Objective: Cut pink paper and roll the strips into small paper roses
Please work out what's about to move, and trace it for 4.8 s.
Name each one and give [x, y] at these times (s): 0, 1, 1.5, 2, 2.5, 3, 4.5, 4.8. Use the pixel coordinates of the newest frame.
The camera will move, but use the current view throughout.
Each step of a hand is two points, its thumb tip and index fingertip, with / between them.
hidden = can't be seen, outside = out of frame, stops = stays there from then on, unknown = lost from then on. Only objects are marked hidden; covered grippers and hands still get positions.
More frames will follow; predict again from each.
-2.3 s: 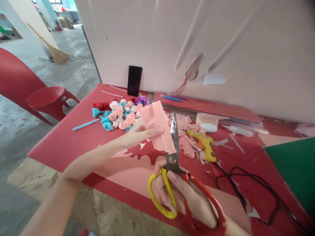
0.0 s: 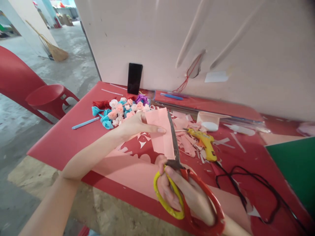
scissors with red and yellow handles: [176, 165] [194, 141] [198, 128] [175, 142] [171, 143] [176, 142] stops
folded pink paper piece: [161, 131] [164, 133] [161, 127] [155, 125] [155, 127] [163, 140] [187, 161] [186, 159]
left hand: [165, 131]/[164, 127] [171, 134]/[168, 131] [165, 126]/[163, 125] [161, 119]/[160, 119] [163, 120]/[162, 120] [171, 128]/[174, 129] [173, 148]/[181, 165] [170, 144]/[174, 158]
right hand: [163, 164]/[159, 171] [174, 146]/[180, 151] [185, 126]/[189, 134] [172, 142]/[174, 141] [175, 142]/[172, 138] [171, 148]/[173, 160] [197, 154]/[194, 159] [198, 155]/[192, 163]

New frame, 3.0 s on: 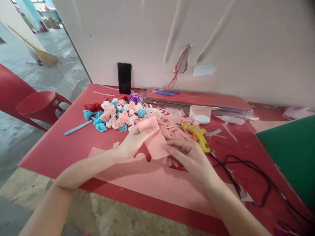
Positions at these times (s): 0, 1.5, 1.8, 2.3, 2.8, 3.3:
folded pink paper piece: [154, 138] [176, 157] [175, 155] [178, 151] [175, 159] [174, 156]
left hand: [159, 126]/[164, 126] [162, 145]/[169, 162] [159, 142]/[162, 155] [169, 149]/[161, 159] [166, 155]/[150, 161] [168, 146]/[164, 159]
right hand: [161, 145]/[164, 157] [186, 149]/[181, 154] [188, 150]/[181, 158] [194, 150]/[187, 150] [178, 143]/[171, 148] [183, 143]/[176, 147]

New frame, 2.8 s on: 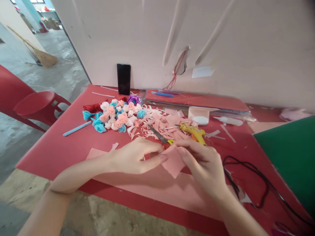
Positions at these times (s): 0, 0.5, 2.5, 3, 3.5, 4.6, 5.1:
scissors with red and yellow handles: [164, 140] [164, 140] [170, 143] [171, 139] [211, 129] [214, 141] [163, 153]
folded pink paper piece: [173, 161] [172, 157] [155, 134] [150, 126] [165, 152] [154, 125] [148, 117]
left hand: [165, 156]/[149, 162] [167, 148]/[162, 160] [155, 133]/[146, 147] [149, 124]/[142, 141] [161, 152]/[147, 159] [156, 134]/[159, 131] [153, 126]/[149, 117]
right hand: [176, 145]/[169, 149] [181, 145]/[174, 148] [165, 148]/[166, 142] [177, 149]/[167, 133] [179, 145]/[177, 146] [183, 140]/[183, 133] [159, 169]/[153, 150]

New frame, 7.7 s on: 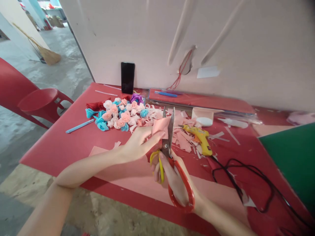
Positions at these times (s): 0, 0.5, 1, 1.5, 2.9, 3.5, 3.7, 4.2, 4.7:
scissors with red and yellow handles: [166, 150] [166, 149] [164, 144] [166, 146] [197, 136] [210, 141] [203, 141] [169, 158] [168, 160]
folded pink paper piece: [161, 127] [161, 129] [158, 125] [159, 129] [162, 131] [165, 138] [160, 134] [151, 122] [153, 124]
left hand: [162, 131]/[148, 142] [162, 132]/[147, 142] [160, 127]/[151, 138] [161, 131]/[153, 142] [166, 134]/[155, 145] [171, 145]/[174, 141] [167, 142]/[170, 132] [158, 133]/[158, 116] [161, 133]/[163, 119]
right hand: [156, 152]/[153, 160] [156, 152]/[151, 159] [158, 147]/[156, 161] [158, 152]/[152, 157] [170, 141]/[170, 143] [174, 144]/[185, 140] [175, 144]/[175, 145] [159, 165]/[154, 161] [158, 164]/[157, 165]

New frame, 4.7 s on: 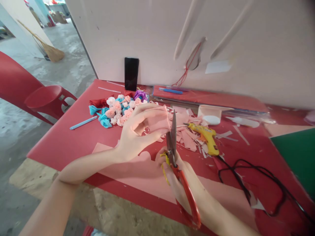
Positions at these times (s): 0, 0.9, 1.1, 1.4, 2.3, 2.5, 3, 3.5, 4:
folded pink paper piece: [158, 121] [159, 121] [158, 121] [157, 120] [165, 120] [166, 121] [165, 122] [165, 122] [166, 125]
left hand: [167, 131]/[169, 116] [165, 132]/[169, 117] [165, 132]/[169, 117] [165, 130]/[168, 114] [167, 126]/[156, 142] [168, 128]/[156, 142] [169, 128]/[155, 141] [167, 128]/[153, 142] [169, 131]/[152, 142]

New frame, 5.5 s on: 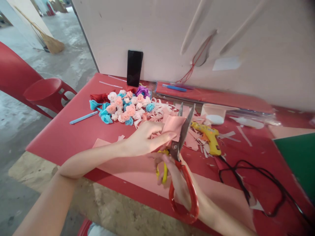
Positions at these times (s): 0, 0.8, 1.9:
scissors with red and yellow handles: [175, 151] [176, 149] [229, 136]
left hand: [176, 133]/[160, 146] [176, 134]/[161, 146] [178, 136]/[171, 146]
right hand: [162, 157]/[154, 154] [163, 156]/[155, 154] [181, 142]/[191, 140]

